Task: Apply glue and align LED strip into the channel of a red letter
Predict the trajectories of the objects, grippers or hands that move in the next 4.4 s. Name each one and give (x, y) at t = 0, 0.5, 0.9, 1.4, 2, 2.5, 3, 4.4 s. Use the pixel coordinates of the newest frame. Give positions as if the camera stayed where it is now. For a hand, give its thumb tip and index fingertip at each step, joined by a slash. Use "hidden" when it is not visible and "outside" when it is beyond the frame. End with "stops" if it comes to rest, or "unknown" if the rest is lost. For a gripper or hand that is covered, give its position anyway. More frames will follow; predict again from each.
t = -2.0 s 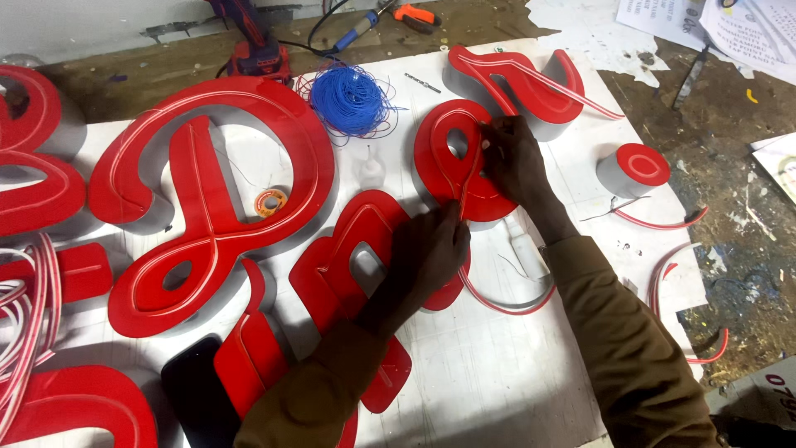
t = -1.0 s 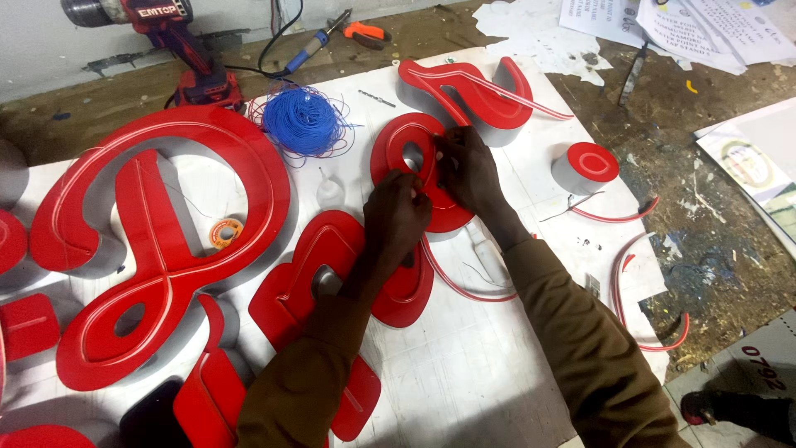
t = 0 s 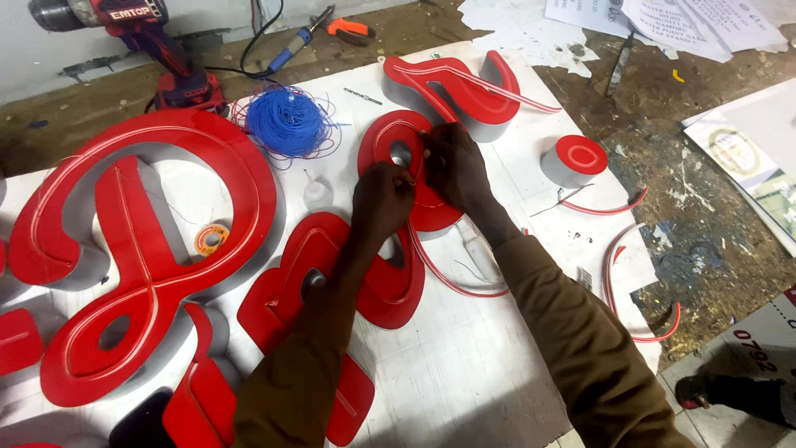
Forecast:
red and white flexible LED strip: (419, 249) (418, 245) (421, 245) (423, 246) (420, 241) (423, 243) (435, 210) (485, 212)
right hand: (427, 150)/(420, 134) (425, 150)/(419, 134) (425, 149)/(420, 134) (425, 150)/(420, 133) (443, 142)/(427, 130) (410, 227)/(408, 205) (442, 218)/(419, 200) (417, 201)/(416, 196)

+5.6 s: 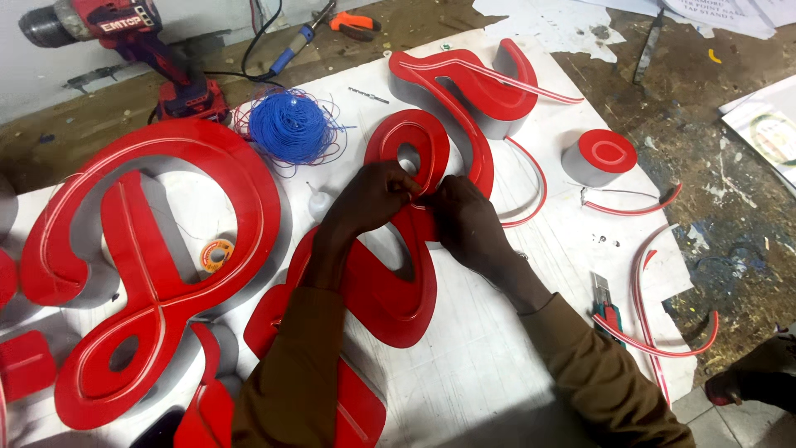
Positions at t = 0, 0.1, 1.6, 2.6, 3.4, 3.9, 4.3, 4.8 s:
red and white flexible LED strip: (506, 224) (505, 224) (512, 227) (512, 232) (507, 229) (518, 223) (467, 224) (472, 224)
right hand: (434, 207)/(420, 199) (431, 209)/(418, 198) (440, 213)/(427, 206) (444, 218)/(421, 207) (444, 219)/(424, 210) (437, 217)/(435, 204) (445, 224)/(442, 200) (447, 226)/(445, 208)

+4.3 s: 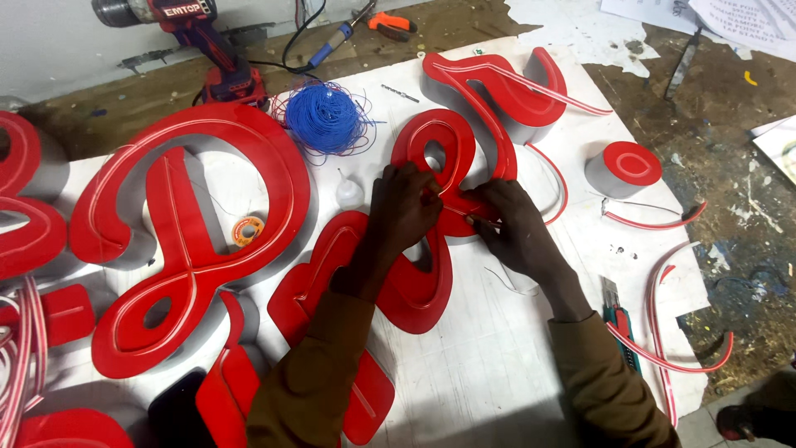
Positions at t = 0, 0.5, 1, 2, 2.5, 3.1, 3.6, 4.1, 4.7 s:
red and white flexible LED strip: (488, 221) (492, 222) (488, 221) (465, 215) (464, 213) (467, 214) (465, 214) (469, 215) (470, 209)
right hand: (466, 220)/(465, 196) (468, 222)/(468, 205) (469, 219)/(469, 210) (467, 214)/(467, 214) (472, 217)/(464, 212) (481, 223)/(465, 214) (482, 218)/(464, 211) stops

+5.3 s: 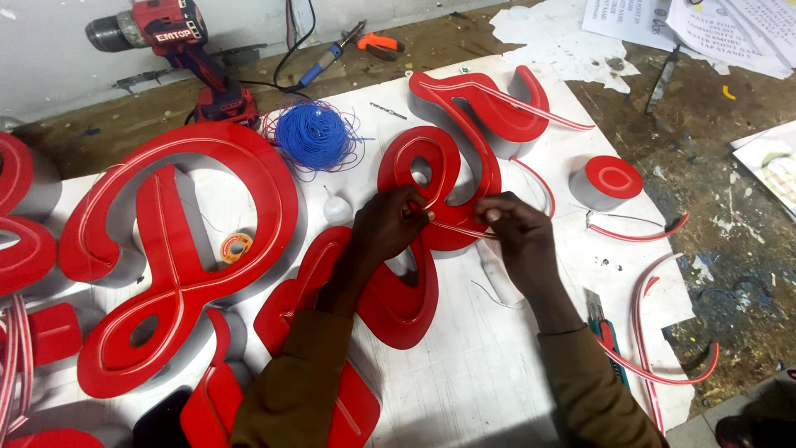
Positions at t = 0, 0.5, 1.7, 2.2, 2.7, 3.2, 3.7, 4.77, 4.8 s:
red and white flexible LED strip: (480, 234) (472, 233) (461, 229) stops
left hand: (425, 211)/(426, 205) (426, 213)/(426, 205) (427, 216)/(427, 206) (427, 215)/(426, 204) (426, 215)/(427, 204) (428, 218)/(428, 209) (431, 217)/(431, 202) (436, 224)/(441, 230) (434, 223)/(440, 230)
right hand: (487, 212)/(478, 205) (510, 213)/(506, 197) (468, 233)/(459, 229) stops

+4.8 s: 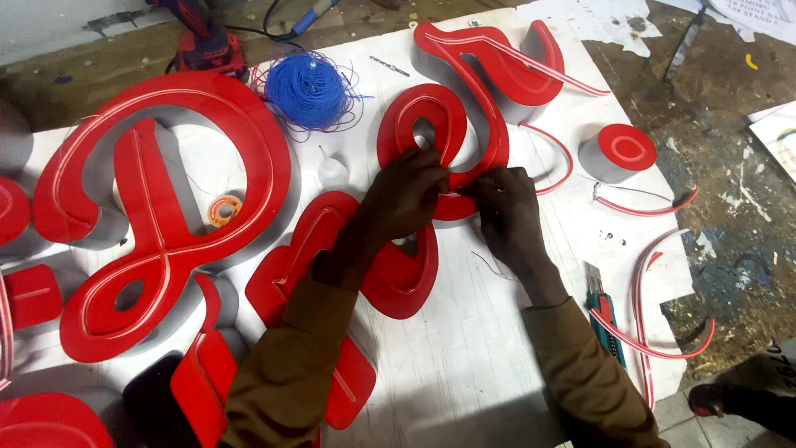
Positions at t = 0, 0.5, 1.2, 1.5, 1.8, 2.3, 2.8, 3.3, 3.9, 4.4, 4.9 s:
red and white flexible LED strip: (461, 193) (498, 190) (504, 181) (507, 175) (509, 173) (510, 168) (503, 159) (500, 155) (490, 149) stops
left hand: (436, 189)/(442, 196) (452, 189)/(446, 192) (456, 192)/(446, 192) (455, 192)/(450, 192) (456, 192)/(462, 196) (448, 196)/(464, 190) (444, 206)/(462, 193) (452, 205)/(467, 193) (456, 200)/(474, 191) (456, 202)/(472, 192) (468, 184)/(469, 186)
right hand: (472, 196)/(464, 193) (522, 192)/(527, 189) (512, 175)/(500, 160) (507, 171)/(504, 149) (497, 178)/(497, 160) (495, 177)/(501, 173) (489, 173)/(490, 168) (487, 173)/(488, 169) (485, 172)/(487, 157) (494, 163)/(490, 156) (496, 168)/(491, 164)

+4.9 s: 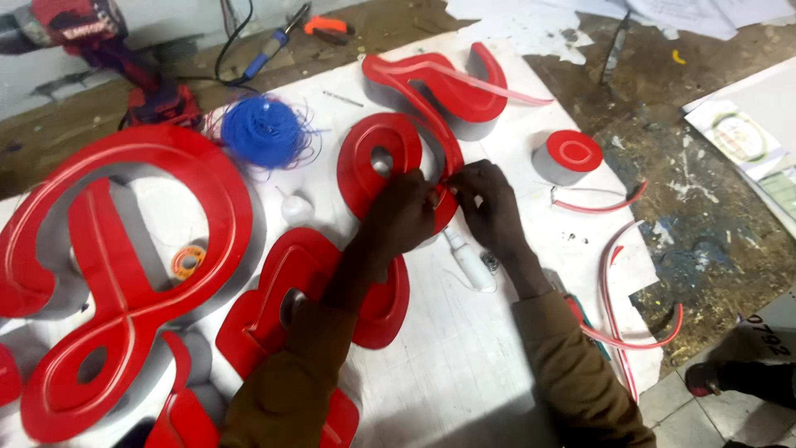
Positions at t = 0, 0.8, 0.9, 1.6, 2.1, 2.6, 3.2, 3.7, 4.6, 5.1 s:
red and white flexible LED strip: (450, 167) (449, 162) (444, 151) (457, 158) (460, 147) (449, 143) (446, 151) stops
left hand: (430, 205)/(431, 206) (436, 200)/(440, 195) (439, 201)/(441, 192) (435, 199)/(439, 197) (438, 189)/(441, 192) (439, 191)/(445, 192) (441, 191)/(444, 193) (442, 188)/(445, 187) stops
right hand: (454, 187)/(449, 183) (456, 187)/(453, 183) (457, 164)/(457, 161) (462, 119)/(467, 123) (458, 126)/(458, 120) (449, 136)/(459, 126) (450, 162)/(456, 159) stops

